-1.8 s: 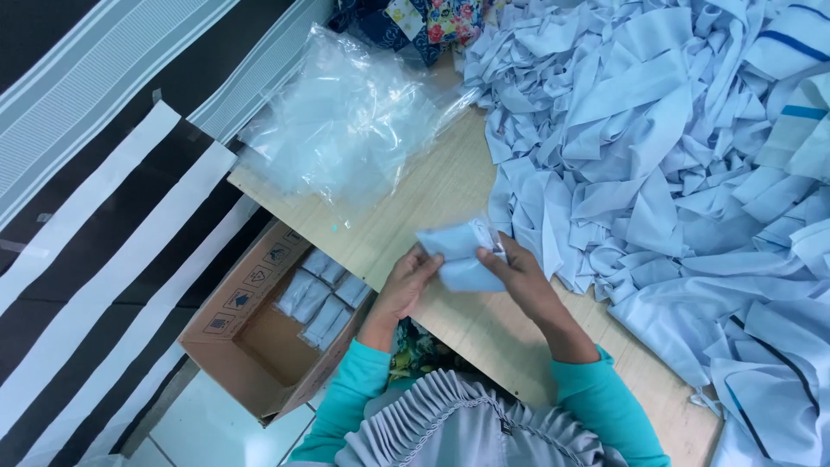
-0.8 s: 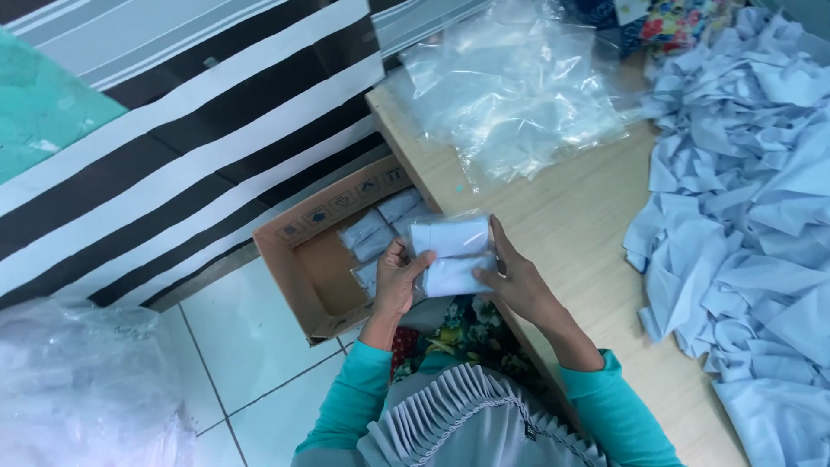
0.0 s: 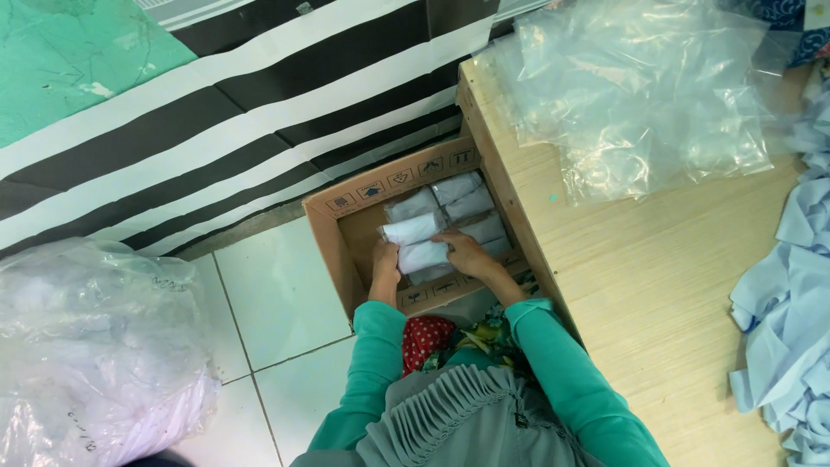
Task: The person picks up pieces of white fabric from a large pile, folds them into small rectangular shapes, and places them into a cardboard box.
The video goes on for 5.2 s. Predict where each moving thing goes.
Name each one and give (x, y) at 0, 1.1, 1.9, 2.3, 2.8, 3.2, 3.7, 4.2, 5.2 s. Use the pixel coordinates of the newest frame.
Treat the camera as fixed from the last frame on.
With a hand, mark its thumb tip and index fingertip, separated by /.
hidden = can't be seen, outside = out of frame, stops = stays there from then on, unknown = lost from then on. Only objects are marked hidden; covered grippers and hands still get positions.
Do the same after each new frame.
plastic packet of folded white fabric: (418, 243) (390, 267) (386, 264) (422, 248) hidden hidden hidden hidden hidden
left hand: (402, 241)/(391, 236) (416, 261)/(411, 261) (398, 258)/(408, 249) (414, 228)/(426, 230) (824, 450)/(821, 445) outside outside outside outside
right hand: (450, 252)/(432, 239) (429, 274)/(423, 265) (440, 305)/(445, 287) (517, 318)/(519, 285) outside outside outside outside outside

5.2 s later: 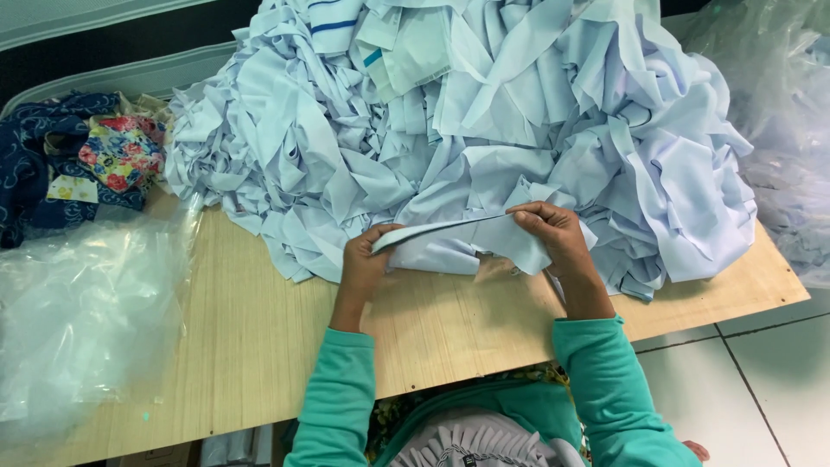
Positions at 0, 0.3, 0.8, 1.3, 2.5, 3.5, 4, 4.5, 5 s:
rectangular white fabric strip: (456, 236) (444, 243) (420, 326) (407, 337) (415, 325) stops
long tapered white fabric strip with dark edge: (590, 222) (590, 222) (590, 222) (590, 222) (534, 235) (434, 206) (433, 264) (433, 264) (471, 281)
wide triangular white fabric piece: hidden hidden hidden hidden (536, 194) (428, 167) (419, 219) (400, 212) (400, 212)
left hand: (402, 238)/(405, 229) (376, 233)/(382, 238) (335, 330)/(333, 325) (325, 336)/(295, 316) (534, 169)/(520, 184) (346, 128)/(347, 140) (329, 235)/(311, 212) (418, 245)/(424, 215) (436, 309)/(436, 285)
right hand: (517, 217)/(513, 212) (508, 219)/(505, 219) (465, 305)/(455, 294) (479, 265)/(478, 262) (594, 204)/(593, 187) (492, 233)/(504, 207) (505, 218)/(501, 216) (507, 232)/(501, 226) (527, 257)/(520, 254)

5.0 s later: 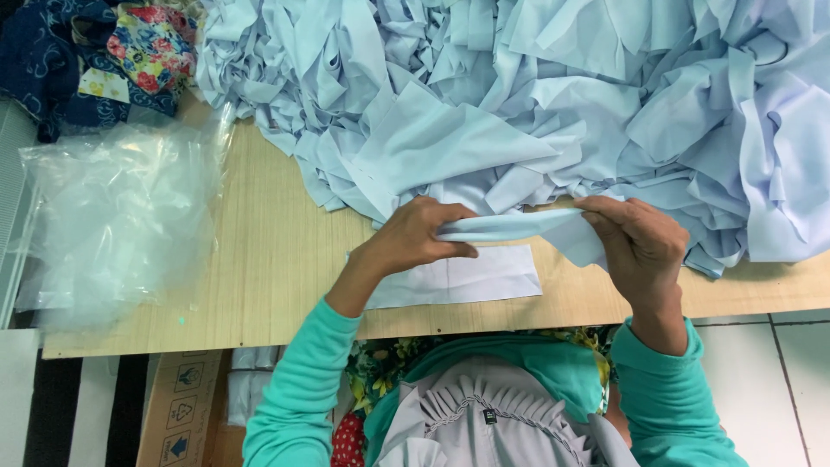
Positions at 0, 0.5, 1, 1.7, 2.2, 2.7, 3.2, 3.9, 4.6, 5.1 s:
long tapered white fabric strip with dark edge: (525, 230) (444, 282) (443, 303) (450, 304) (453, 306) (461, 303) (442, 301) (437, 292) (436, 300) (441, 296)
left hand: (474, 255)/(477, 229) (352, 289)/(352, 276) (333, 331)/(354, 331) (348, 348)/(365, 338) (342, 354)/(365, 335) (357, 343)/(368, 329) (358, 343)/(371, 330) (446, 339)/(450, 333) (472, 353)/(465, 347) (425, 317)/(420, 318)
right hand: (589, 210)/(582, 206) (537, 272)/(534, 259) (580, 313)/(553, 309) (613, 314)/(589, 304) (619, 324)/(611, 316) (650, 311)/(635, 300) (538, 307)/(514, 304) (506, 323)/(502, 295) (519, 314)/(509, 292) (535, 304)/(507, 286)

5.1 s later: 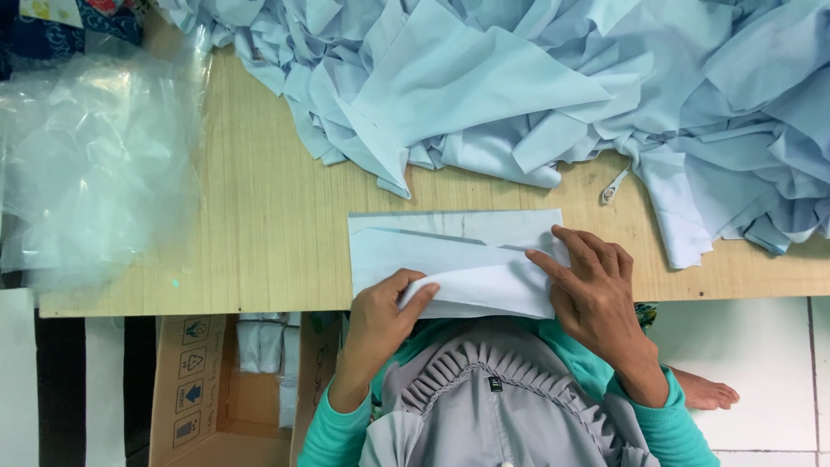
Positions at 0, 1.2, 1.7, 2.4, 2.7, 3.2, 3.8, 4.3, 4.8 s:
left hand: (435, 292)/(429, 291) (359, 241)/(354, 237) (358, 235)/(351, 230) (357, 234)/(348, 223) (358, 236)/(350, 223) (412, 288)/(402, 255) (364, 278)/(392, 262) (367, 272)/(383, 259) (415, 263)/(432, 250)
right hand: (558, 278)/(529, 258) (525, 271)/(526, 249) (524, 263)/(530, 246) (524, 261)/(530, 245) (581, 242)/(576, 230) (544, 289)/(553, 277) (556, 288)/(554, 278) (662, 228)/(698, 203) (655, 158)/(673, 136)

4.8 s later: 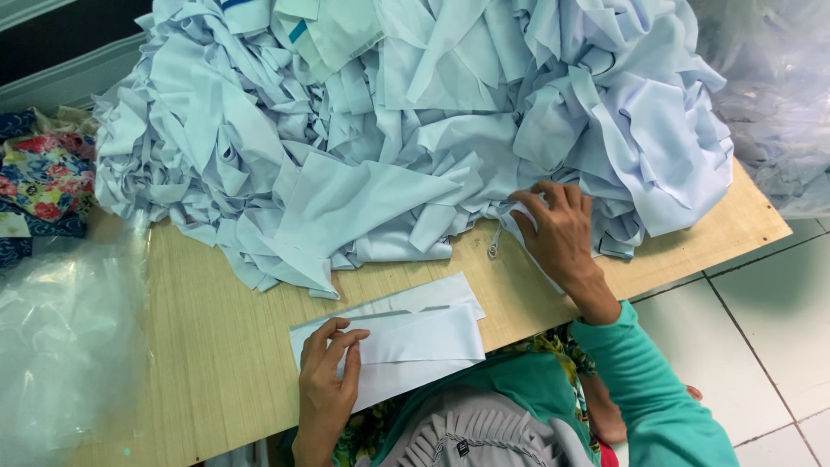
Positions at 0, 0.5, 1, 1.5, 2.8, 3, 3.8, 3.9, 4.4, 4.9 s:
long tapered white fabric strip with dark edge: (399, 348) (399, 385) stops
wide triangular white fabric piece: (353, 204) (353, 204) (349, 203) (375, 198) (350, 205) stops
white fabric strip with pointed ends: hidden hidden hidden hidden (357, 276) (373, 290) (387, 352) (388, 351) (382, 347) (381, 347)
left hand: (354, 347)/(366, 331) (405, 304)/(413, 290) (416, 214)/(411, 213) (325, 194)/(345, 202) (342, 271)/(344, 249) (339, 289)/(339, 284) (298, 373)/(301, 365) (295, 369)/(297, 359) (284, 365)/(280, 352) (282, 370)/(276, 354)
right hand: (515, 211)/(516, 195) (505, 212)/(497, 203) (511, 203)/(502, 191) (528, 187)/(514, 179) (362, 265)/(349, 263) (390, 265)/(377, 263) (467, 311)/(462, 293) (467, 312)/(463, 292) (471, 305)/(469, 282) (481, 305)/(475, 280)

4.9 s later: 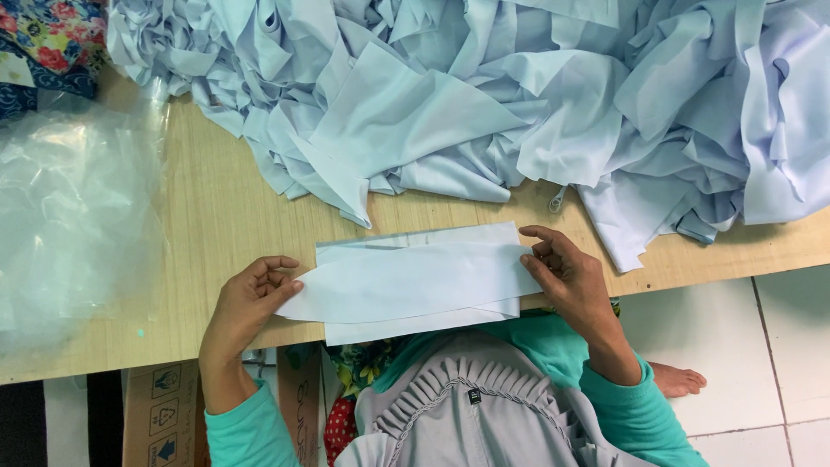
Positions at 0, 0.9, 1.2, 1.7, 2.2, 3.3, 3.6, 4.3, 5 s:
left hand: (302, 285)/(297, 267) (307, 291)/(306, 274) (306, 291)/(304, 272) (301, 287)/(302, 272) (298, 286)/(299, 273) (349, 268)/(347, 251) (335, 269)/(338, 253) (336, 276)/(340, 261) (464, 300)/(468, 287)
right hand: (527, 260)/(527, 233) (510, 278)/(505, 249) (514, 282)/(508, 252) (524, 276)/(519, 250) (524, 271)/(516, 255) (505, 272)/(498, 252) (512, 267)/(498, 248) (507, 272)/(487, 275) (513, 266)/(498, 275)

